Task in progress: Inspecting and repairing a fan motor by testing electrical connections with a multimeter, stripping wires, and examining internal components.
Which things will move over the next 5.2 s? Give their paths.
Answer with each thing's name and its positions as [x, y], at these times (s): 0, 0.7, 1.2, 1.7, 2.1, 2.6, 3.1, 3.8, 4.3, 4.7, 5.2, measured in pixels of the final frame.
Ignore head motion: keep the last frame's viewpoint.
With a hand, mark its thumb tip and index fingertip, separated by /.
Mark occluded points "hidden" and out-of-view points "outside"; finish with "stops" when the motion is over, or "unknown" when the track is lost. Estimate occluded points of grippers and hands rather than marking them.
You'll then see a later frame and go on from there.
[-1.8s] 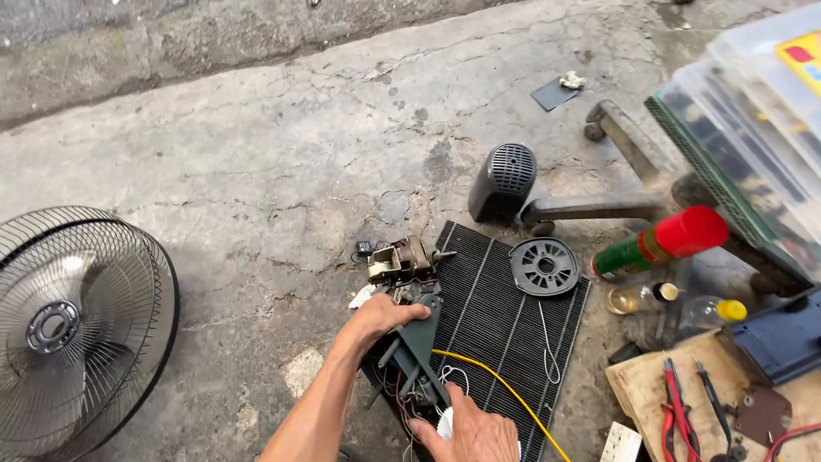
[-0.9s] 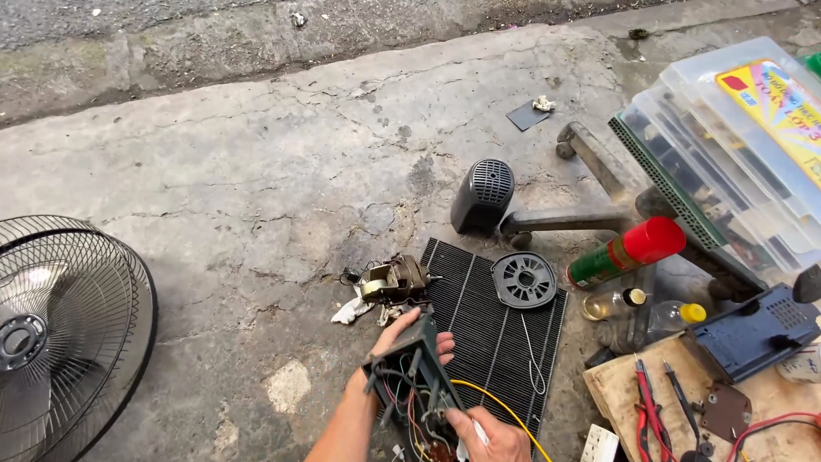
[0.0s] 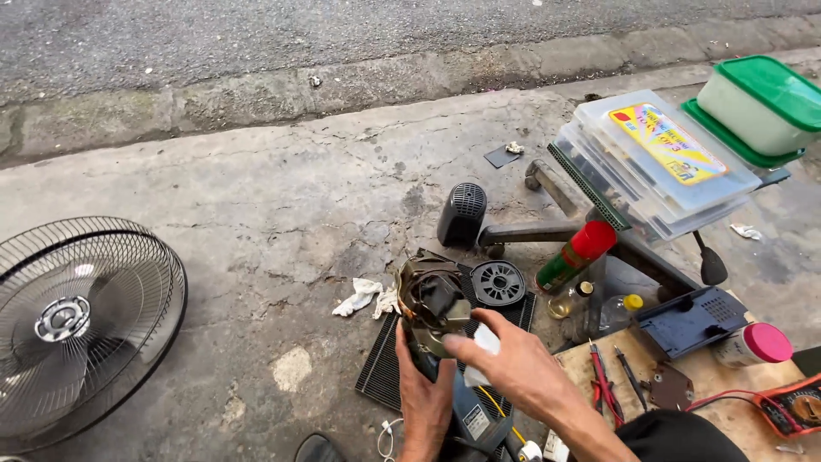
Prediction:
dark green fan wall bracket: [470, 408] [516, 373] [497, 361] [486, 361] [493, 365] [487, 361] [514, 366] [525, 373] [520, 372] [527, 373] [528, 369]
metal fan motor: [434, 298] [496, 283] [514, 280] [530, 298] [550, 311] [519, 311] [486, 302] [479, 295] [490, 293] stops
white tissue sheet: [482, 352] [541, 303] [578, 326] [608, 345] [638, 364] [606, 354] [594, 347] [597, 344] [603, 343] stops
small black capacitor: hidden [555, 306] [578, 287] [600, 310] [628, 327] [592, 323] [555, 318] [540, 310] [553, 306] stops
left hand: [450, 361]/[404, 322] [503, 329]/[444, 289] [399, 260]/[410, 237] [437, 261]/[444, 257] [465, 268]/[469, 260] [443, 266]/[446, 266] [425, 267]/[425, 256] [419, 266]/[422, 258] [427, 264]/[431, 255] stops
right hand: [454, 346]/[477, 315] [515, 357]/[519, 317] [546, 341]/[538, 306] [576, 366]/[569, 332] [596, 382]/[596, 346] [562, 370]/[561, 323] [551, 366]/[551, 320] [549, 361]/[560, 310] [551, 356]/[562, 307] stops

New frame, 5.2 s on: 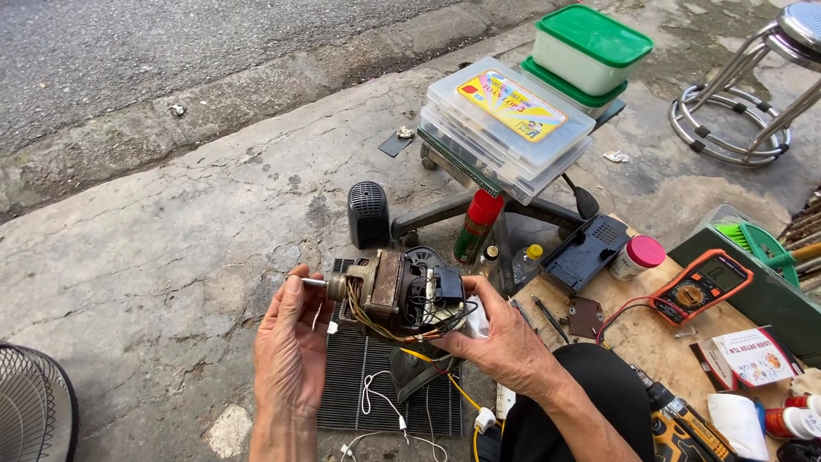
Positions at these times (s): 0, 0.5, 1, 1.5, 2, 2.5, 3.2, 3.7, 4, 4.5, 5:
dark green fan wall bracket: [418, 366] [406, 367] [418, 369] [410, 370] [408, 359] [394, 382] [270, 438] [260, 435] [287, 425] stops
metal fan motor: [386, 289] [384, 285] [376, 285] [371, 278] [372, 273] [383, 241] [356, 322] [355, 335] [351, 328] stops
white tissue sheet: [476, 318] [468, 315] [463, 315] [455, 308] [455, 313] [470, 311] [385, 388] [443, 391] stops
small black capacitor: [448, 285] [442, 281] [436, 281] [432, 277] [435, 272] hidden hidden [383, 346] [381, 349] [389, 346] [382, 358]
left hand: [291, 289]/[299, 275] [285, 319]/[280, 304] [401, 354]/[399, 335] [336, 349]/[333, 335] [406, 341]/[395, 320] [412, 330]/[388, 309] [330, 378]/[301, 364] [308, 364]/[296, 353] [365, 355]/[365, 349] [368, 346]/[367, 339] [361, 347]/[375, 341]
right hand: [436, 347]/[443, 291] [428, 341]/[438, 288] [432, 338]/[441, 286] [417, 331]/[435, 290] [420, 326]/[425, 294] [438, 293]/[441, 288] [373, 353]/[376, 369] [394, 340]/[388, 344] [394, 348]/[386, 341] [395, 350]/[393, 339] [382, 369]/[381, 352]

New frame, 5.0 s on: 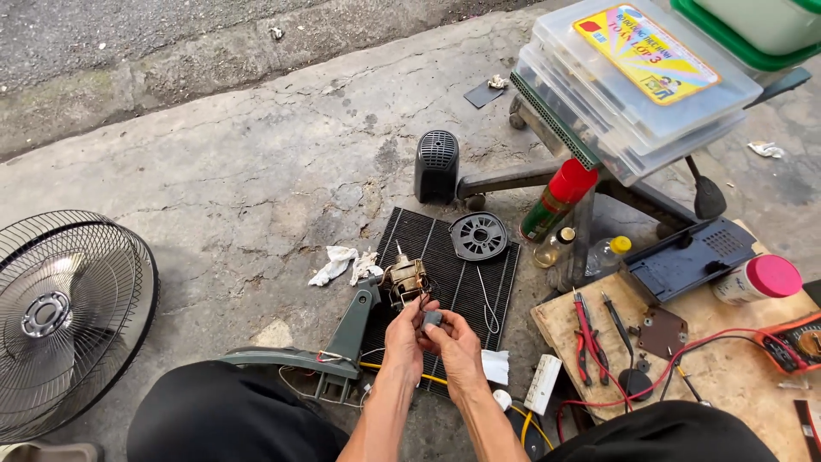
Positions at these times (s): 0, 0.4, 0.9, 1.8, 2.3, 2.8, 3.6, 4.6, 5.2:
small black capacitor: [432, 318] [428, 324] [421, 331] [427, 314] [417, 319] [407, 324] [410, 327] hidden hidden
left hand: [413, 302]/[429, 300] [416, 314]/[421, 299] [411, 318]/[416, 303] [424, 291]/[419, 288] [420, 296]/[418, 289] [412, 282]/[414, 292] [418, 287]/[417, 291] [399, 266]/[405, 266] [406, 317]/[414, 285]
right hand: [430, 329]/[433, 313] [431, 340]/[433, 316] [432, 336]/[425, 326] [427, 303]/[424, 298] [693, 327]/[728, 262] outside outside outside outside

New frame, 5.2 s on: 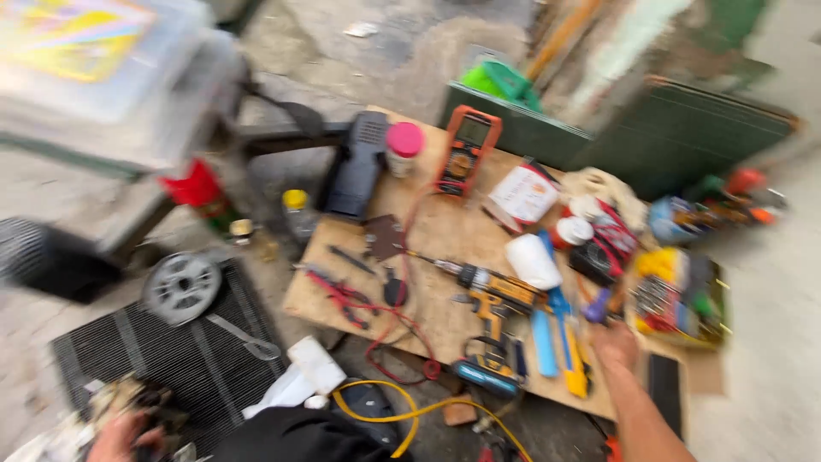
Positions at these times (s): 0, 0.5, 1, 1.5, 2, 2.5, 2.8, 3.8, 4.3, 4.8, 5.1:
metal fan motor: [132, 408] [125, 418] [128, 420] [113, 423] [113, 423] [104, 428] stops
orange-handled cutting pliers: [603, 312] [519, 344] [379, 398] outside [158, 453] [147, 456] [144, 457] [144, 459] [140, 461] [149, 453] [157, 446]
left hand: [184, 430]/[166, 392] [152, 419]/[142, 418] [158, 418]/[152, 411] [144, 429]/[139, 417] [146, 435]/[142, 422] [138, 444]/[138, 426] stops

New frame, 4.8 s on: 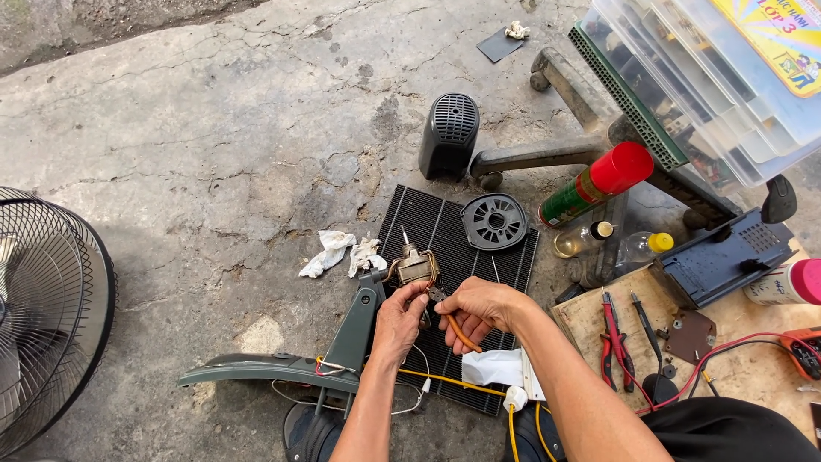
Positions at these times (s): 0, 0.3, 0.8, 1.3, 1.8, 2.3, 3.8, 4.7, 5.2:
orange-handled cutting pliers: [452, 320] [453, 318] [467, 317] [449, 288] [453, 297] [472, 309] [472, 345] stops
left hand: [425, 299]/[430, 286] [425, 299]/[430, 285] [418, 294]/[421, 285] [427, 297]/[431, 293] [431, 297]/[431, 287] [433, 302]/[442, 311] [397, 297]/[403, 289] [415, 303]/[421, 296] [480, 371]/[478, 340]
right hand: [443, 314]/[446, 326] [441, 314]/[446, 326] [456, 314]/[458, 324] [432, 287]/[436, 286] [442, 294]/[443, 298] [463, 302]/[461, 309] [472, 319]/[460, 269] [458, 287]/[452, 293] [475, 286]/[469, 291]

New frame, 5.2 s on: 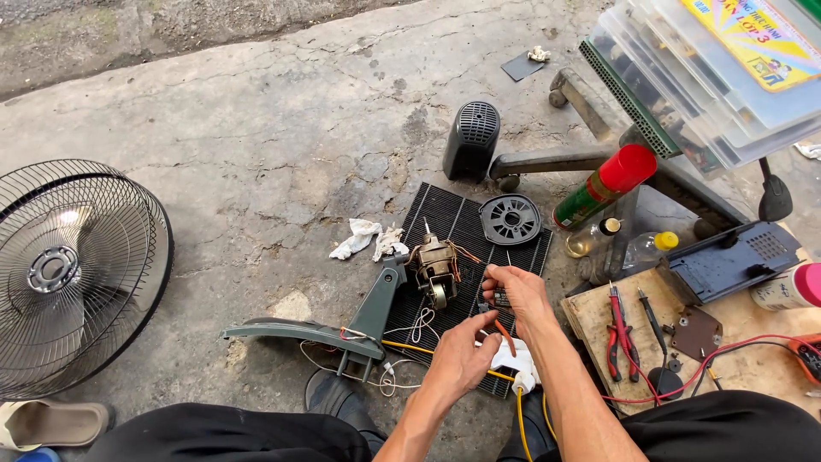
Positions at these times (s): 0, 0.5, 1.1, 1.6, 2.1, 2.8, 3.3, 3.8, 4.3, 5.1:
small black capacitor: [502, 299] [509, 285] [487, 293] [489, 287] hidden hidden [497, 270] stops
white plug with yellow cord: [523, 382] [523, 382] [523, 382] [523, 382] [523, 382] [523, 382] [523, 382] [516, 375] [499, 360] [494, 361]
left hand: [493, 340]/[493, 316] [477, 363]/[480, 369] [458, 345]/[464, 340] [449, 289]/[446, 287] [450, 269]/[455, 270] [427, 261]/[429, 265] [443, 279]/[442, 276] [508, 349]/[512, 372] [491, 365]/[495, 361] [504, 362]/[476, 342]
right hand: [493, 270]/[487, 275] [506, 273]/[500, 278] [500, 298]/[495, 294] [477, 288]/[482, 276] [480, 273]/[478, 268] [499, 269]/[496, 264] [527, 305]/[534, 324] [512, 365]/[529, 364] [545, 359]/[575, 344] [552, 357]/[546, 348]

